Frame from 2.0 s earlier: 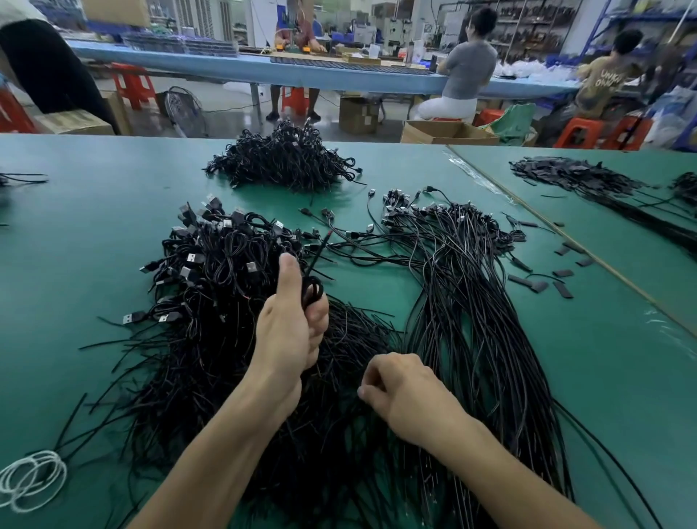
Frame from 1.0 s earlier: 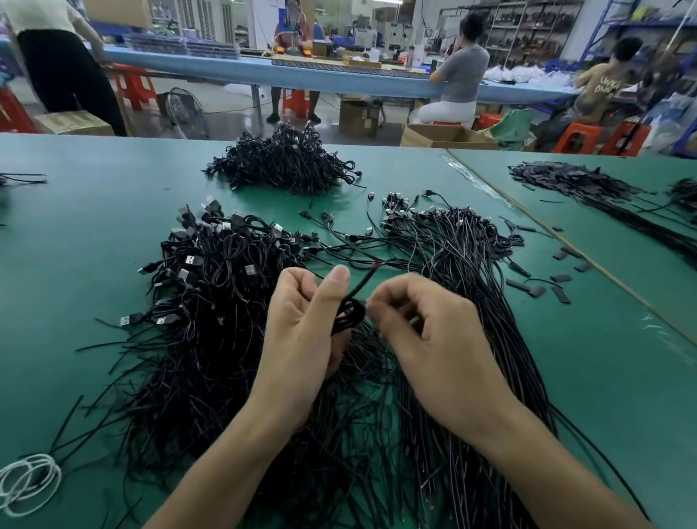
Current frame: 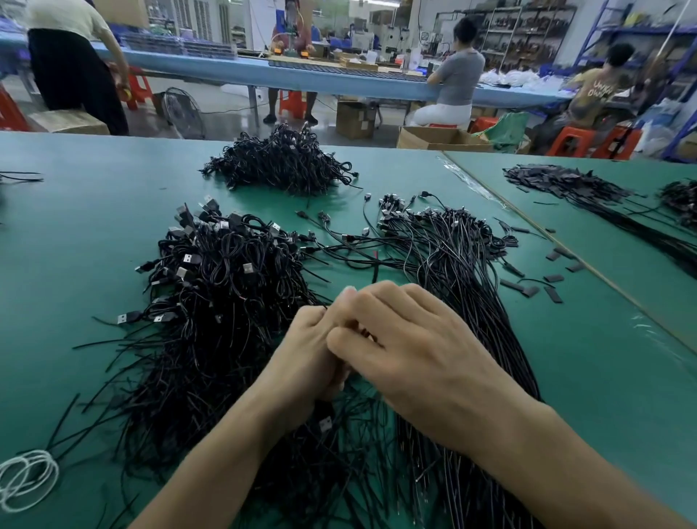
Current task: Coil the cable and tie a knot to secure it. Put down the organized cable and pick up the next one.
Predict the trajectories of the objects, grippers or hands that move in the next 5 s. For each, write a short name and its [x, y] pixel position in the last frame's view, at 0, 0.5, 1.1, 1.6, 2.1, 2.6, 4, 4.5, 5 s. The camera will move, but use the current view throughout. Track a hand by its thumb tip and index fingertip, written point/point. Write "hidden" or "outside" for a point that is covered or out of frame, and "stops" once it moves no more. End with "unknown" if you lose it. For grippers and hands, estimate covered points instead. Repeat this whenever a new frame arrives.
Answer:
black USB cable: [346, 354] [367, 375] [349, 394] [372, 288] [358, 307] [379, 313] [396, 325] [352, 315] [232, 234]
left hand: [356, 294]/[349, 350] [400, 421]/[381, 406] [393, 375]/[389, 370] [375, 301]/[357, 281] [324, 266]/[374, 282] [396, 320]/[368, 323] [427, 353]/[425, 341] [365, 297]/[367, 330] [265, 241]/[232, 231]
right hand: [362, 336]/[346, 339] [361, 349]/[367, 355] [375, 347]/[374, 348] [389, 290]/[385, 300] [364, 303]/[356, 316] [392, 290]/[391, 292] [410, 283]/[411, 287] [361, 323]/[362, 326] [417, 339]/[438, 335]

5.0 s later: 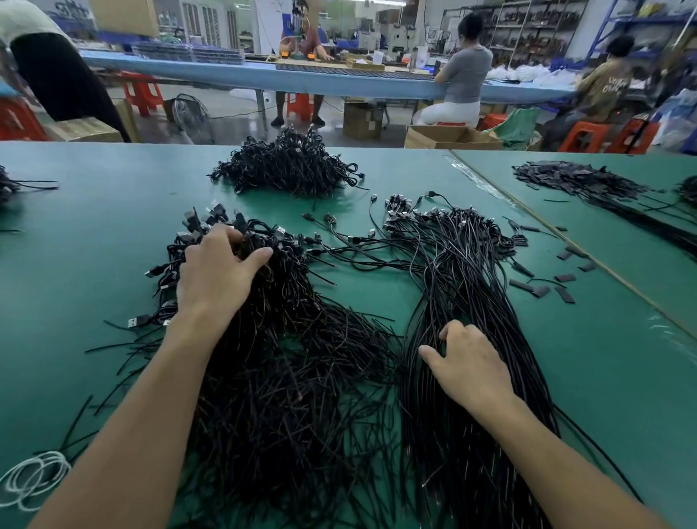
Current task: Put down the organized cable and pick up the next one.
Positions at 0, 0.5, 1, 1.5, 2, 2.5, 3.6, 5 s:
black USB cable: hidden [423, 321] [373, 264] [366, 311] [369, 294] [358, 315] [341, 310] [347, 370]
left hand: [270, 245]/[238, 235] [376, 310]/[389, 264] [317, 232]/[303, 268] [382, 313]/[340, 324] [395, 303]/[389, 374] [369, 290]/[391, 313] [356, 265]/[349, 324] [386, 318]/[374, 381]
right hand: [423, 341]/[444, 336] [422, 300]/[416, 309] [472, 270]/[478, 305] [380, 315]/[373, 309] [395, 291]/[389, 306] [372, 319]/[379, 342] [383, 288]/[377, 308] [375, 344]/[378, 337]

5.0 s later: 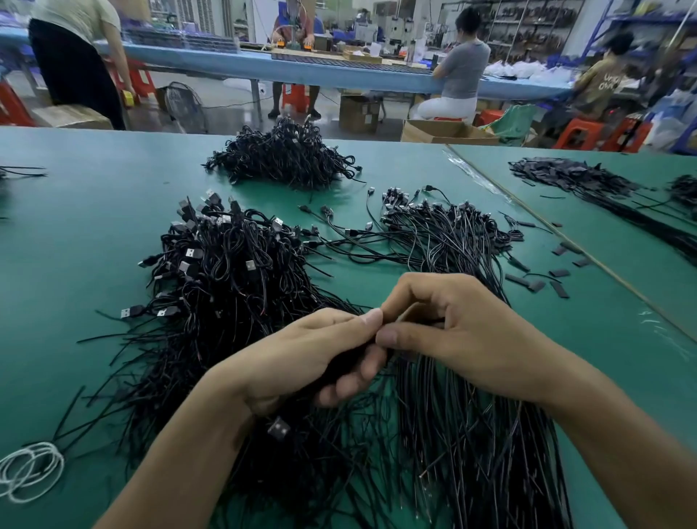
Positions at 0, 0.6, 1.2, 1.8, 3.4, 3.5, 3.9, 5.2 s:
black USB cable: [346, 360] [352, 354] [326, 296] [329, 300] [367, 335] [371, 350] [379, 371] [381, 301]
left hand: [387, 308]/[374, 371] [372, 325]/[402, 319] [312, 251]/[337, 314] [318, 255]/[344, 322] [413, 363]/[377, 366] [418, 391]/[379, 377] [420, 407]/[373, 397] [327, 260]/[371, 245]
right hand: [375, 334]/[378, 328] [370, 327]/[374, 324] [369, 411]/[405, 419] [385, 383]/[400, 404] [372, 318]/[382, 328] [368, 325]/[365, 323] [360, 344]/[355, 349] [379, 302]/[374, 319]

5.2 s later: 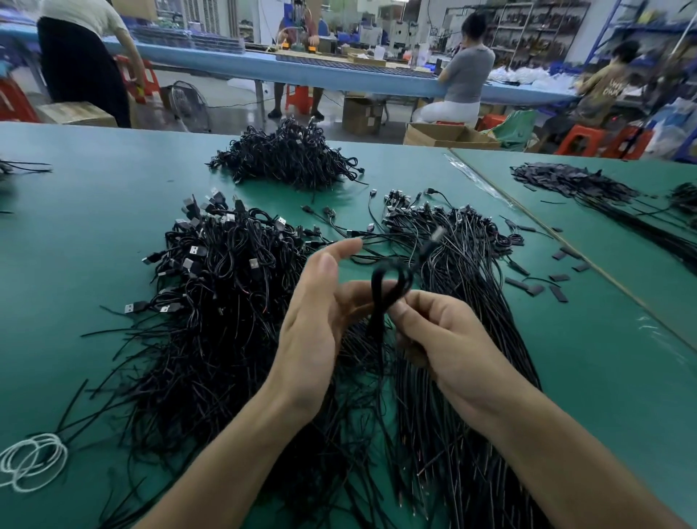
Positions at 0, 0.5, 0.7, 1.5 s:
black USB cable: [383, 300] [376, 309] stops
left hand: [331, 259]/[375, 245] [362, 289]/[356, 287] [340, 285]/[370, 283] [373, 303]/[342, 286]
right hand: [381, 302]/[376, 317] [374, 316]/[366, 324] [369, 310]/[356, 318] [366, 317]/[362, 319]

